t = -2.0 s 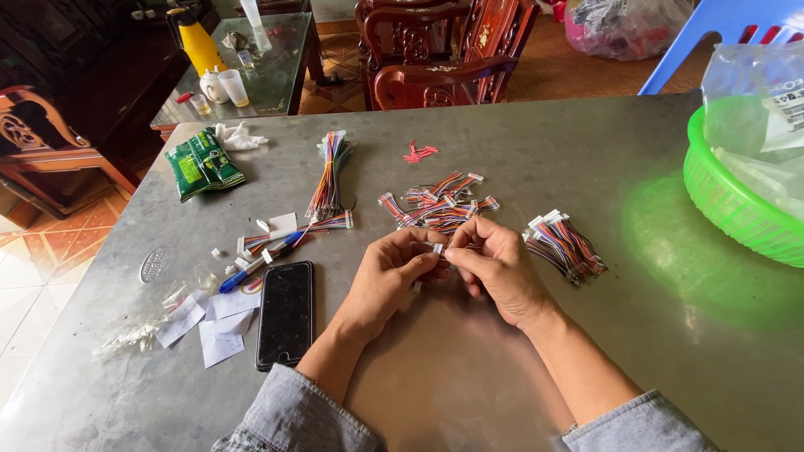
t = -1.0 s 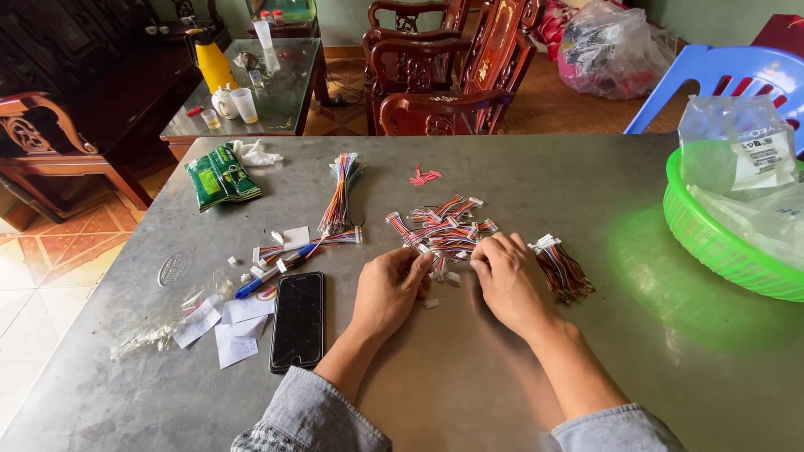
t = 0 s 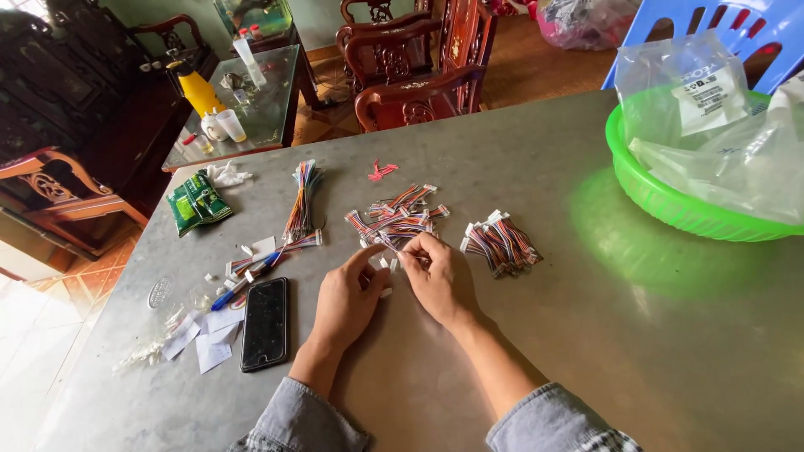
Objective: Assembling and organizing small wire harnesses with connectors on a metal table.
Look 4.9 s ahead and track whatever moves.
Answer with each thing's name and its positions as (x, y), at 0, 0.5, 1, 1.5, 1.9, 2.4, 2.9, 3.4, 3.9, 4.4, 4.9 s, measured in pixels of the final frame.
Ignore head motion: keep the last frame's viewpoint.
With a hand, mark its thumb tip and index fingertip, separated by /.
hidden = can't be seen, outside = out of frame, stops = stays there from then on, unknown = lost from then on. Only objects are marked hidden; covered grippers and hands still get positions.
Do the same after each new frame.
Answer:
multicolored wire harness: (392, 244) (417, 229) (405, 240) (413, 252) (429, 242) (417, 247) (411, 248) (403, 244) (421, 249) (418, 242) (412, 246)
small white plastic connector: hidden hidden hidden hidden hidden hidden hidden hidden hidden (378, 266) (390, 251)
left hand: (384, 274)/(383, 249) (394, 262)/(393, 256) (398, 265)/(403, 264) (397, 274)/(402, 272) (376, 250)/(374, 287) (400, 265)/(403, 265) (400, 275)/(406, 283) (394, 268)/(402, 277) (387, 284)/(391, 274) (393, 268)/(388, 261) (387, 253)/(395, 246)
right hand: (400, 255)/(405, 258) (411, 242)/(413, 242) (394, 249)/(399, 252) (401, 249)/(405, 254) (418, 237)/(427, 248) (404, 249)/(413, 248) (402, 249)/(410, 254) (396, 252)/(404, 257) (414, 241)/(419, 244) (416, 251)/(420, 250) (404, 260)/(407, 257)

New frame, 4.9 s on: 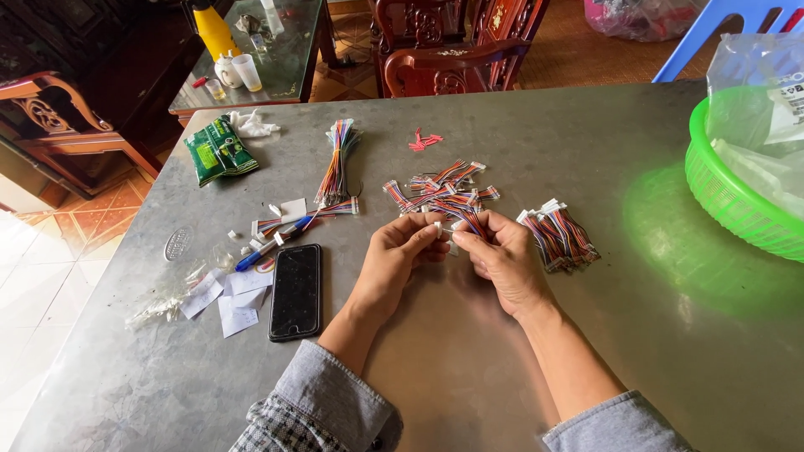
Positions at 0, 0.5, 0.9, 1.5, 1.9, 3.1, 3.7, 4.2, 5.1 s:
multicolored wire harness: (470, 223) (461, 231) (463, 230) (451, 233) (457, 230) (465, 232) stops
left hand: (436, 228)/(443, 221) (434, 227)/(441, 220) (435, 228)/(442, 220) (438, 229)/(443, 223) (445, 229)/(447, 228) (444, 241)/(452, 221) (444, 242)/(454, 219) (450, 237)/(452, 227) (445, 244)/(452, 225)
right hand: (455, 237)/(457, 235) (451, 240)/(456, 236) (451, 241)/(456, 238) (445, 246)/(449, 245) (451, 240)/(454, 240) (455, 250)/(461, 245) (457, 250)/(463, 247) (457, 254)/(457, 248) (457, 248)/(465, 246)

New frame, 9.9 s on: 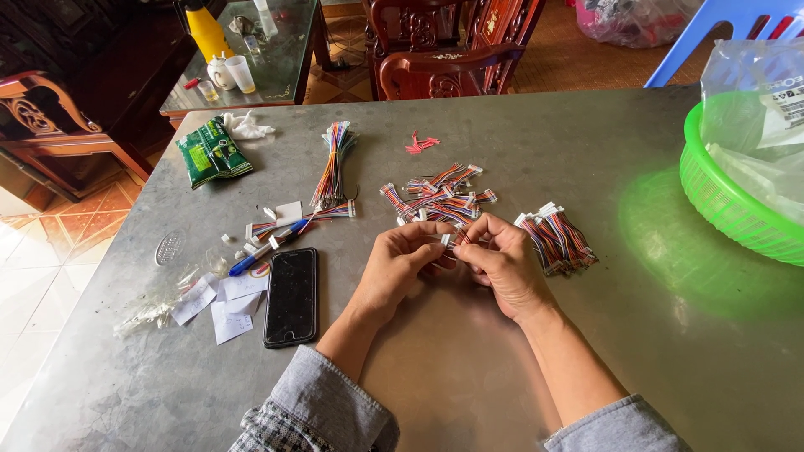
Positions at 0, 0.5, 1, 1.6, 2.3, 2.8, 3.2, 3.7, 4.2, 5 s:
multicolored wire harness: (459, 237) (457, 239) (455, 238) (455, 237) (456, 238) (451, 242) (452, 240) (452, 244) (447, 249) (448, 250)

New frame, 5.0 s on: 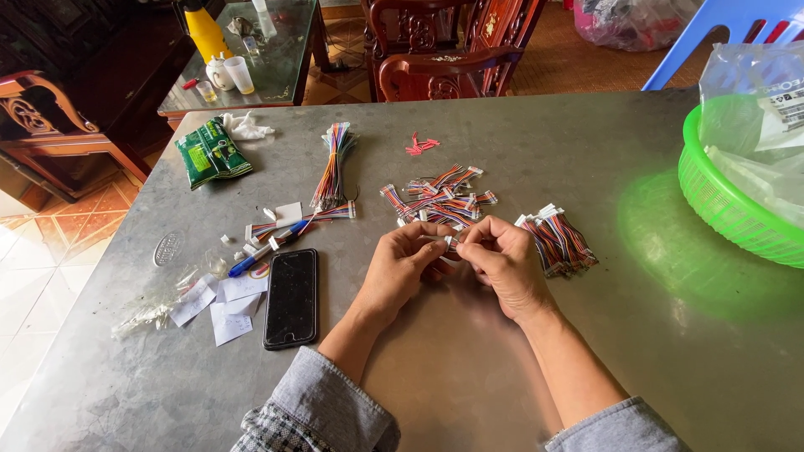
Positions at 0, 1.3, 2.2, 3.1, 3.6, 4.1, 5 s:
multicolored wire harness: (448, 251) (533, 229) hidden hidden hidden hidden hidden
small white plastic connector: (450, 240) (517, 222) hidden hidden hidden hidden hidden
multicolored wire harness: hidden (453, 219) (458, 211) (473, 239) (462, 222) (487, 227) (476, 227)
left hand: (445, 246)/(453, 233) (404, 228)/(410, 212) (430, 238)/(436, 227) (453, 260)/(457, 261) (452, 251)/(456, 255) (451, 270)/(451, 255) (455, 277)/(448, 272)
right hand: (455, 249)/(465, 250) (532, 226)/(545, 218) (467, 234)/(471, 232) (462, 234)/(466, 241) (478, 213)/(473, 228) (478, 218)/(480, 223) (462, 240)/(469, 241)

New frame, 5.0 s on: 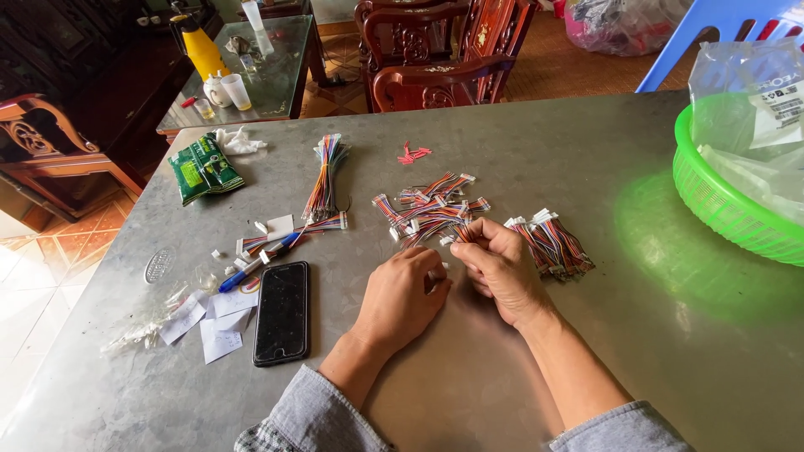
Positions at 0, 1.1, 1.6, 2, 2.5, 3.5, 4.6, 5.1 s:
multicolored wire harness: (465, 234) (454, 240) (443, 247) (451, 241) (461, 237) (455, 239) (457, 241) (452, 245)
small white plastic connector: (445, 265) (433, 243) (434, 247) (437, 248) (435, 245) (435, 247) (438, 248) hidden
left hand: (447, 285)/(439, 280) (431, 243)/(435, 233) (429, 241)/(432, 236) (432, 241)/(438, 237) (439, 251)/(441, 237) (435, 255)/(443, 237) (437, 259)/(444, 235) (443, 247)/(445, 244)
right hand: (452, 247)/(459, 248) (442, 257)/(446, 248) (437, 263)/(442, 257) (444, 253)/(446, 254) (446, 252)/(454, 251) (446, 256)/(448, 253) (446, 259)/(453, 258) (445, 267)/(444, 259)

